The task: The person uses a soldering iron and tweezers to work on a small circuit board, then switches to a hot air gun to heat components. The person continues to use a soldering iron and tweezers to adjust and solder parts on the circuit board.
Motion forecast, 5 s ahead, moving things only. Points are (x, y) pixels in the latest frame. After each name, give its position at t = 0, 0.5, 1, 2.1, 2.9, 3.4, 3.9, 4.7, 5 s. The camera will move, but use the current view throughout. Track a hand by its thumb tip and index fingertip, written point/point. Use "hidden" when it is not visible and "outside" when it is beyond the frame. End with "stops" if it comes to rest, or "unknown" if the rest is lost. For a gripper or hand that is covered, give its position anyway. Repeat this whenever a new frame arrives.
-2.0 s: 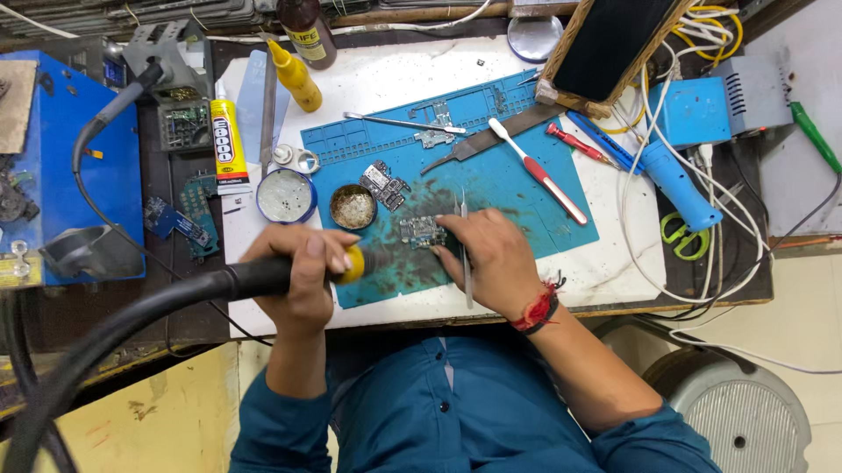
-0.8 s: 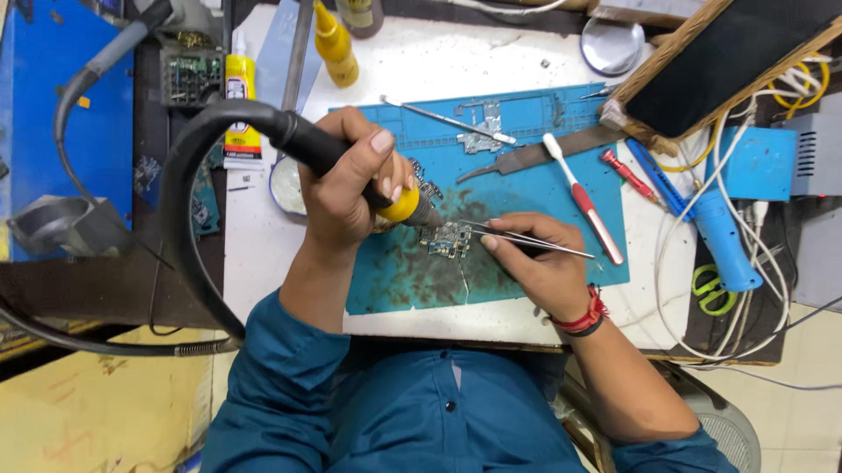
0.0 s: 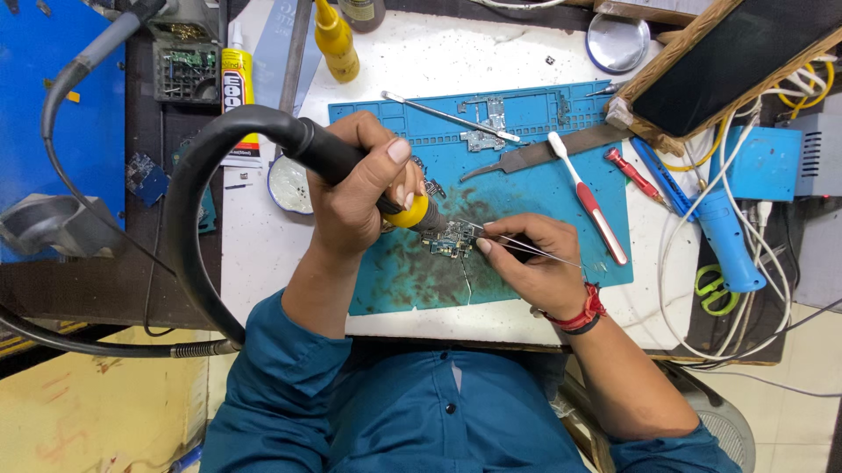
straight metal tweezers: (521, 244) (515, 246) (520, 248) (519, 246) (533, 240) (537, 252) stops
left hand: (399, 144)/(384, 172) (397, 146)/(382, 173) (399, 148)/(386, 173) (403, 151)/(389, 175) (408, 153)/(394, 178) (413, 156)/(398, 182) stops
right hand: (484, 243)/(486, 228) (482, 246)/(486, 232) (482, 245)/(484, 231) (484, 245)/(487, 231) (497, 239)/(502, 223) (504, 252)/(507, 235) stops

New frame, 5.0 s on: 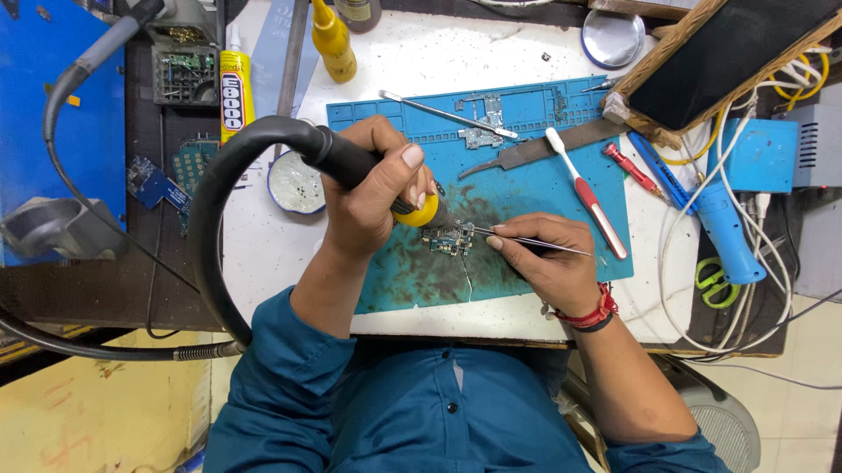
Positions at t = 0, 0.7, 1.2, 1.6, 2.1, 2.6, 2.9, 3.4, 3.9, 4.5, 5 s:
straight metal tweezers: (529, 242) (532, 239) (532, 242) (532, 241) (532, 242) (532, 242) (532, 242) (532, 243) (547, 234) (544, 233) (536, 249)
right hand: (497, 242)/(499, 230) (497, 241)/(499, 229) (496, 242)/(499, 231) (496, 242)/(500, 230) (496, 244)/(499, 232) (496, 243)/(500, 232) (497, 243)/(500, 232) (497, 244)/(500, 232) (507, 232)/(511, 220) (510, 231)/(515, 218) (498, 245)/(503, 234)

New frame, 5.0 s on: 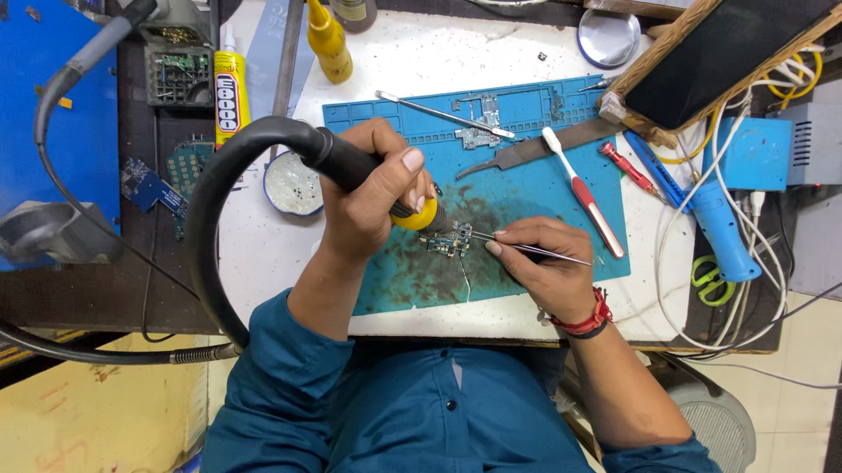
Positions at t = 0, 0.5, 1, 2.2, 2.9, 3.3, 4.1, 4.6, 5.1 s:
black and yellow hot air gun: (412, 212) (413, 209) (414, 210) (302, 385) (42, 224) (46, 250) stops
straight metal tweezers: (531, 250) (529, 247) (529, 247) (562, 235) (562, 236) (569, 239) (437, 306) (381, 252) (371, 245)
green soldering iron: outside outside outside outside outside outside outside outside (621, 259)
left hand: (412, 155)/(399, 180) (412, 156)/(397, 178) (413, 154)/(400, 179) (134, 393)/(216, 362) (30, 301)/(43, 238) (136, 328)/(188, 297) (436, 308)/(439, 297) (400, 261)/(395, 248) (404, 256)/(387, 239)
right hand: (494, 246)/(499, 235) (494, 245)/(499, 234) (494, 246)/(498, 234) (528, 228)/(537, 217) (532, 227)/(541, 216) (536, 230)/(544, 214) (748, 288)/(720, 256) outside (624, 266)/(630, 242)

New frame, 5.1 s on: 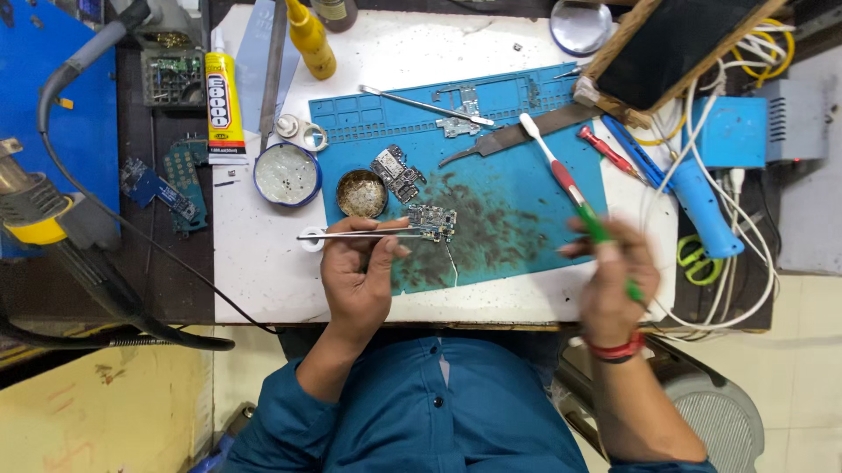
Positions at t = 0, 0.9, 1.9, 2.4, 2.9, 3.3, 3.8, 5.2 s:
straight metal tweezers: (358, 234) (372, 240) stops
green soldering iron: (603, 242) (516, 261) stops
left hand: (390, 243)/(374, 228) (403, 236)/(389, 229) stops
right hand: (605, 248)/(610, 225) (485, 252)/(495, 250) stops

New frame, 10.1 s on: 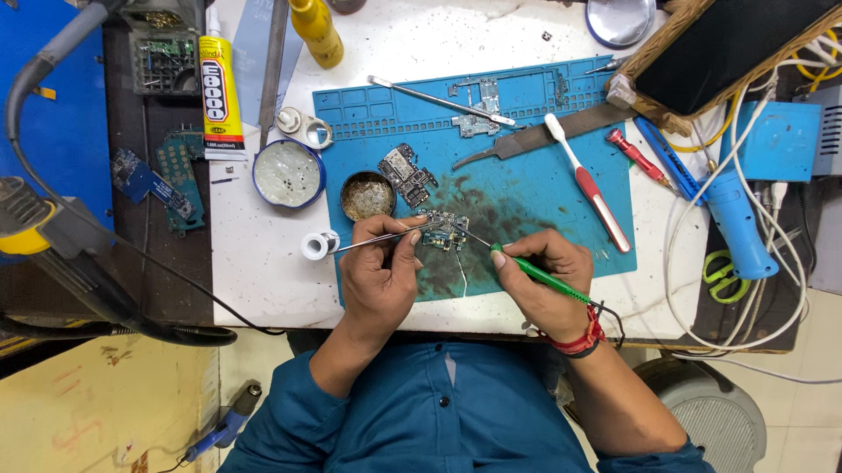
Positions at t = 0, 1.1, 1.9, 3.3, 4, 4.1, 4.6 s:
straight metal tweezers: (379, 239) (379, 238) (379, 239) (375, 240) (360, 246) (353, 251) (363, 293)
green soldering iron: (531, 271) (532, 271) (532, 271) (537, 266) (479, 276) (480, 273) (480, 265)
left hand: (416, 234)/(402, 227) (414, 235)/(402, 226) (415, 235)/(402, 227) (412, 238)/(398, 228) (396, 247)/(382, 230) (388, 252)/(375, 234) (397, 287)/(393, 268)
right hand: (498, 255)/(507, 255) (499, 255)/(508, 254) (500, 254)/(509, 254) (506, 251)/(512, 241) (443, 266)/(454, 228) (440, 267)/(457, 228) (444, 259)/(459, 227)

